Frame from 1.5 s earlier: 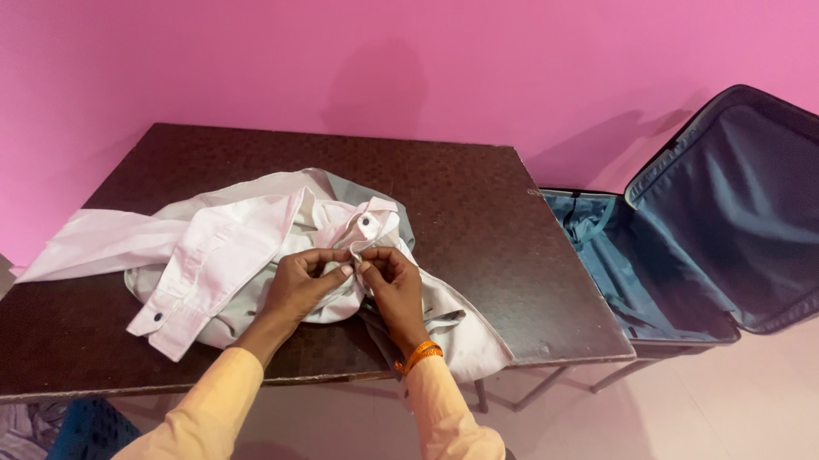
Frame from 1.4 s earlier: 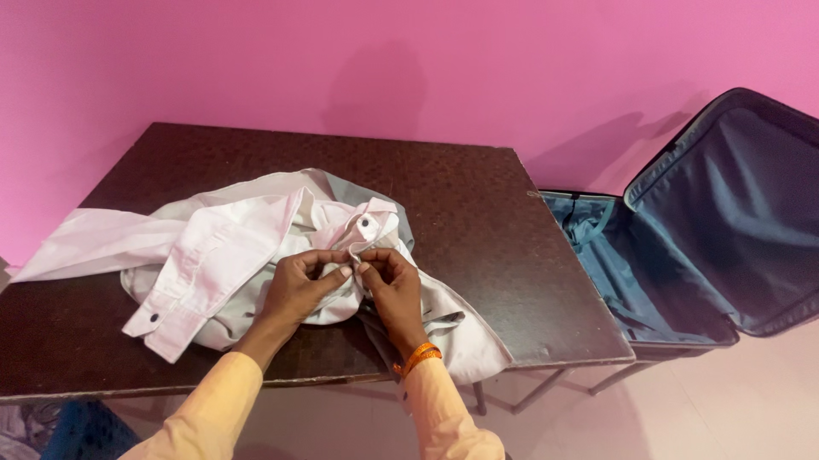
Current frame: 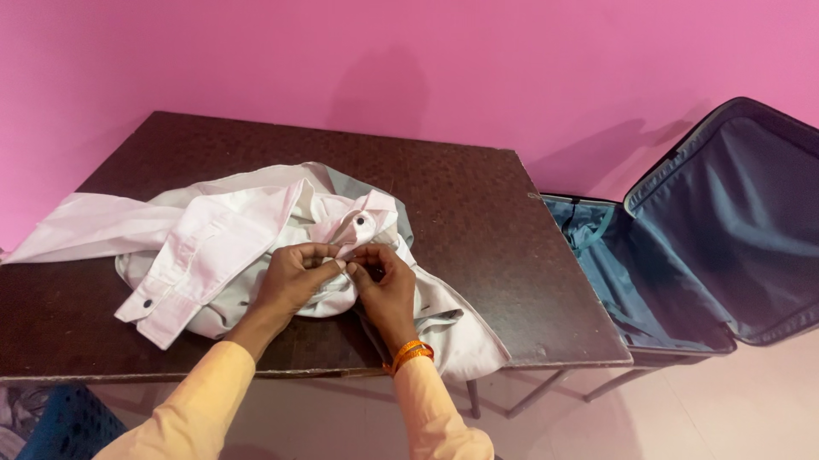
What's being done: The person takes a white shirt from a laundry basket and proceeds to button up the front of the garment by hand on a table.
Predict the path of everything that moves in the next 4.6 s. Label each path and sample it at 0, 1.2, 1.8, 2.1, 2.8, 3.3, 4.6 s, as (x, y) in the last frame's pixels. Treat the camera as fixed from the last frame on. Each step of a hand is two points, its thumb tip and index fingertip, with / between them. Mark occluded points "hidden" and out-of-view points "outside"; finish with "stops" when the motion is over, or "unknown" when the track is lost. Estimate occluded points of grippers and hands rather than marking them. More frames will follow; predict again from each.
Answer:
left hand: (341, 265)/(341, 253) (335, 262)/(320, 252) (337, 262)/(329, 256) (336, 265)/(337, 260) (340, 266)/(328, 258) (336, 269)/(311, 256) (346, 273)/(319, 253)

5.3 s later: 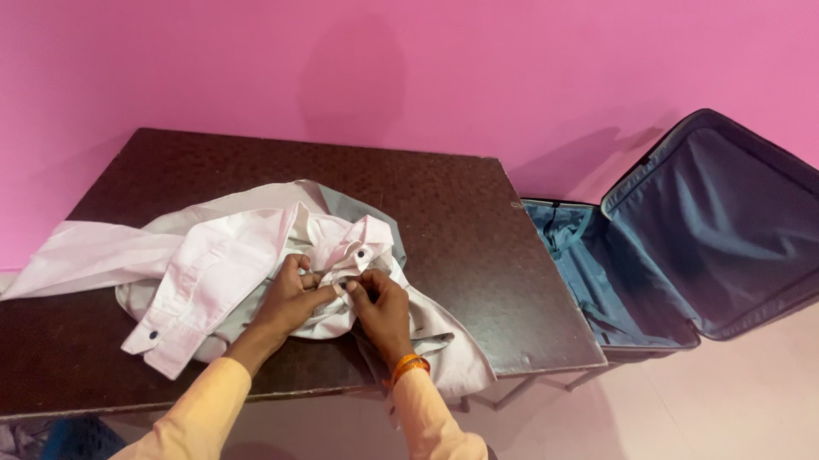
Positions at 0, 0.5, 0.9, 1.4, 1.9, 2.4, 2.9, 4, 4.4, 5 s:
left hand: (335, 288)/(313, 264) (339, 289)/(315, 267) (338, 290)/(316, 267) (335, 291)/(316, 270) (333, 296)/(319, 274) (340, 292)/(323, 274) (342, 291)/(328, 277) (325, 307)/(327, 281) (335, 278)/(328, 281) (336, 297)/(324, 295)
right hand: (349, 284)/(353, 286) (346, 283)/(345, 281) (344, 281)/(347, 279) (354, 297)/(349, 295) (355, 301)/(357, 296) (349, 298)/(348, 289) (355, 298)/(354, 286) (356, 287)/(362, 287) (359, 286)/(364, 293) (363, 286)/(360, 301)

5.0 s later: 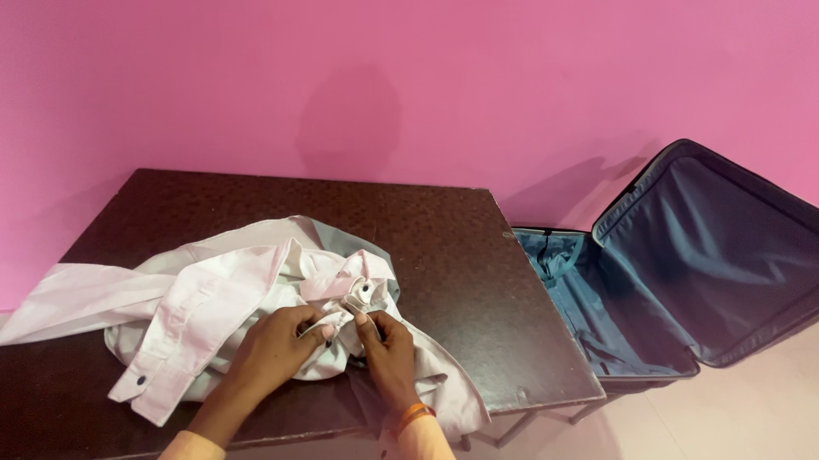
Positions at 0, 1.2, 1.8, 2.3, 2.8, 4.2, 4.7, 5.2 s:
left hand: (332, 330)/(320, 328) (342, 329)/(346, 307) (345, 342)/(352, 317) (342, 338)/(352, 322) (343, 335)/(348, 319) (345, 334)/(346, 321) (341, 332)/(344, 322) (344, 326)/(343, 328)
right hand: (360, 317)/(357, 333) (357, 333)/(360, 320) (362, 326)/(362, 324) (359, 338)/(357, 322) (356, 339)/(357, 328) (351, 340)/(353, 330) stops

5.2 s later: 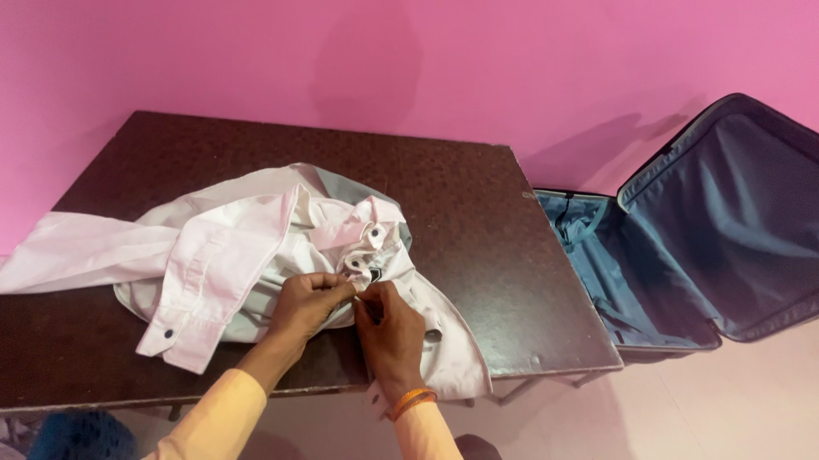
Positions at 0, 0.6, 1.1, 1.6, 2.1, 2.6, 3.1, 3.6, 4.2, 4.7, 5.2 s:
left hand: (353, 288)/(353, 291) (349, 289)/(335, 280) (353, 293)/(338, 284) (350, 295)/(335, 289) (350, 291)/(341, 285) (353, 293)/(336, 282) (355, 299)/(339, 280) (353, 288)/(334, 275) (341, 268)/(357, 234) (323, 314)/(316, 282) (341, 283)/(344, 290)
right hand: (357, 304)/(368, 295) (355, 303)/(365, 298) (359, 309)/(363, 318) (357, 306)/(361, 299) (358, 303)/(359, 298) (357, 303)/(365, 292) (364, 294)/(372, 283) (360, 304)/(365, 291) (380, 289)/(386, 286) (373, 288)/(379, 281) (366, 287)/(362, 277)

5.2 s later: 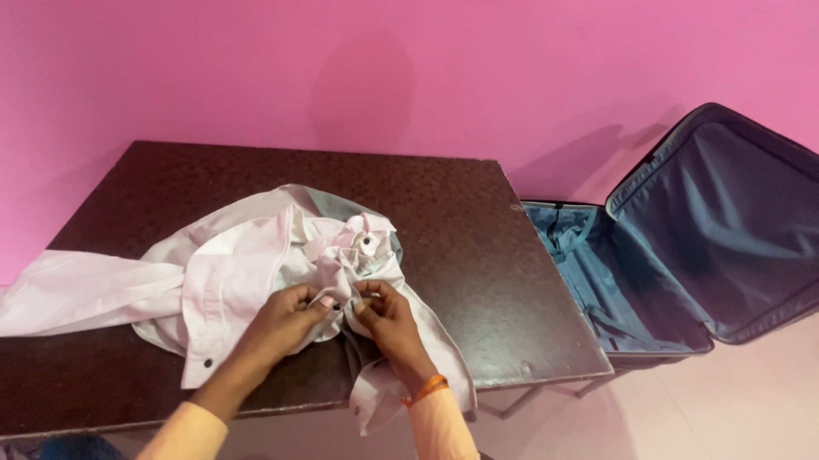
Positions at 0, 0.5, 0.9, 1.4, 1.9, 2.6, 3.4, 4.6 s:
left hand: (330, 300)/(333, 306) (340, 306)/(336, 311) (339, 310)/(340, 312) (335, 309)/(336, 313) (341, 318)/(337, 311) (338, 317)/(338, 313) stops
right hand: (355, 302)/(351, 293) (369, 307)/(372, 298) (358, 313)/(365, 304) (343, 324)/(348, 313) (350, 322)/(350, 311) (350, 323)/(347, 311) (348, 327)/(347, 312) (343, 329)/(347, 316)

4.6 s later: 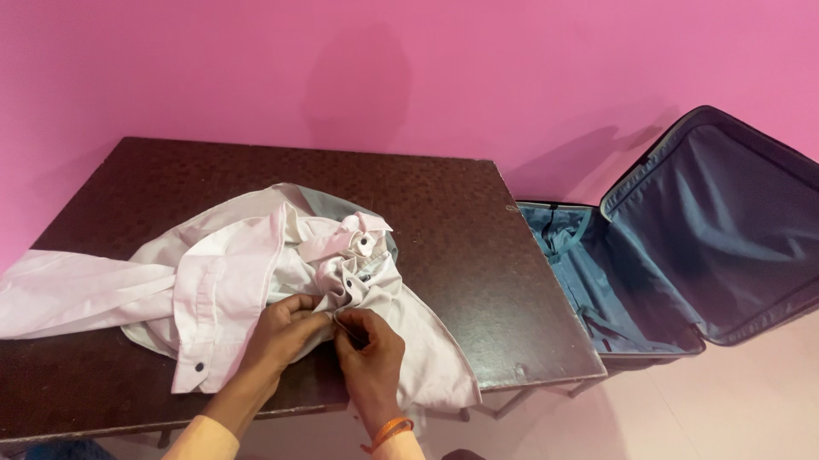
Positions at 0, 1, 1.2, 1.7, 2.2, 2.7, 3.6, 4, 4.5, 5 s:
left hand: (330, 312)/(329, 309) (323, 311)/(311, 298) (324, 311)/(311, 298) (332, 314)/(321, 302) (330, 308)/(312, 294) (336, 310)/(308, 290) (330, 324)/(298, 285) (326, 320)/(287, 288) (330, 324)/(295, 292) (324, 325)/(298, 292)
right hand: (338, 328)/(343, 314) (336, 321)/(347, 313) (337, 323)/(345, 312) (336, 326)/(348, 315) (335, 326)/(349, 324) (337, 326)/(351, 331) (338, 325)/(348, 320) (337, 325)/(347, 316) stops

